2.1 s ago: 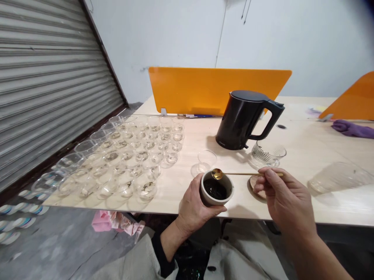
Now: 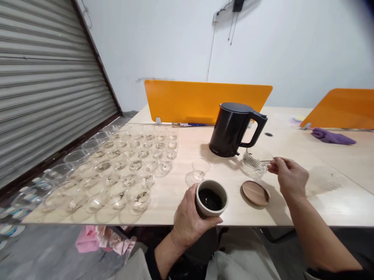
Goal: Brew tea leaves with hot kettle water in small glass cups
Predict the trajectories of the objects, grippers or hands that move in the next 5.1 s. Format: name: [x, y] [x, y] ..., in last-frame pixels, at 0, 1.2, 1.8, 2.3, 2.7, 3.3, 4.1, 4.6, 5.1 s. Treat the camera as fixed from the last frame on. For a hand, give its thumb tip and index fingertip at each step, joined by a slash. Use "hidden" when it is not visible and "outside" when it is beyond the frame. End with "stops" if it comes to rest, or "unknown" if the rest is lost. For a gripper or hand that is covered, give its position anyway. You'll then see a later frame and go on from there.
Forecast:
beige ceramic tea jar: [210, 201] [204, 202] [202, 196] [204, 197] [226, 161] [197, 141] [198, 145] stops
round wooden lid: [255, 193] [212, 194] [203, 194] [206, 196] [237, 153] [197, 133] [198, 137] stops
black electric kettle: [231, 130] [231, 130] [231, 130] [231, 130] [231, 130] [231, 130] [231, 130] [233, 136] [236, 142]
left hand: [219, 218]/[200, 184] [221, 215]/[201, 185] [211, 202]/[202, 180] [218, 212]/[199, 181] [194, 205]/[195, 199] stops
right hand: [274, 157]/[272, 159] [203, 201]/[201, 174] [194, 199]/[194, 174] [203, 206]/[197, 178] [223, 162]/[228, 136] [190, 138]/[194, 127] [211, 131]/[217, 115] unknown

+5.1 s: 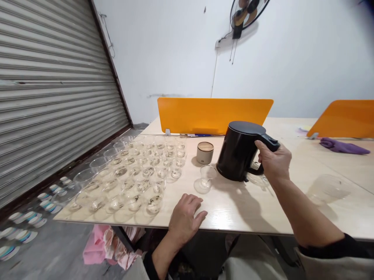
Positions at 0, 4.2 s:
left hand: [204, 211]/[204, 203] [248, 208]/[245, 198]

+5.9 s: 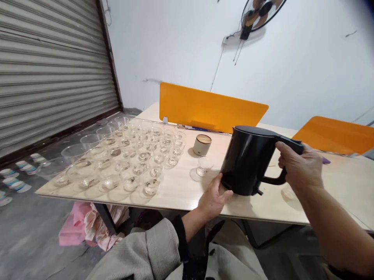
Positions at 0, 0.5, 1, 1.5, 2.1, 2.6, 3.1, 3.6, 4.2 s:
black electric kettle: [248, 160] [238, 147] [232, 138] stops
small clear cup: [204, 167] [204, 167] [204, 167] [204, 167] [204, 167] [205, 171] [206, 176] stops

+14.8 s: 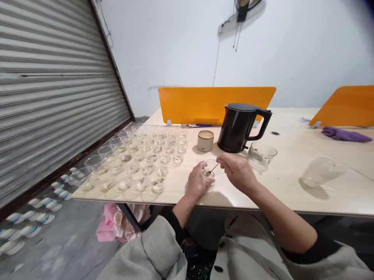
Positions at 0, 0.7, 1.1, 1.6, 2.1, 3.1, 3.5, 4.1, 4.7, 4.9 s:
long gold spoon: [216, 166] [215, 164] [217, 164] [217, 167] [219, 168] [273, 156] stops
left hand: [213, 179]/[208, 162] [214, 180]/[208, 163] [213, 178]/[206, 162] [213, 177]/[206, 162] [213, 178]/[206, 163] [213, 177]/[205, 164] [213, 178]/[204, 162] [212, 177]/[205, 163] [204, 175]/[201, 163] [203, 179]/[201, 166]
right hand: [224, 162]/[220, 165] [222, 154]/[221, 162] [224, 156]/[222, 162] [228, 165]/[220, 165] [233, 166]/[223, 167] [283, 151]/[278, 151] [284, 153]/[287, 148] [215, 176]/[215, 166] [225, 174]/[223, 163] [223, 179]/[225, 165]

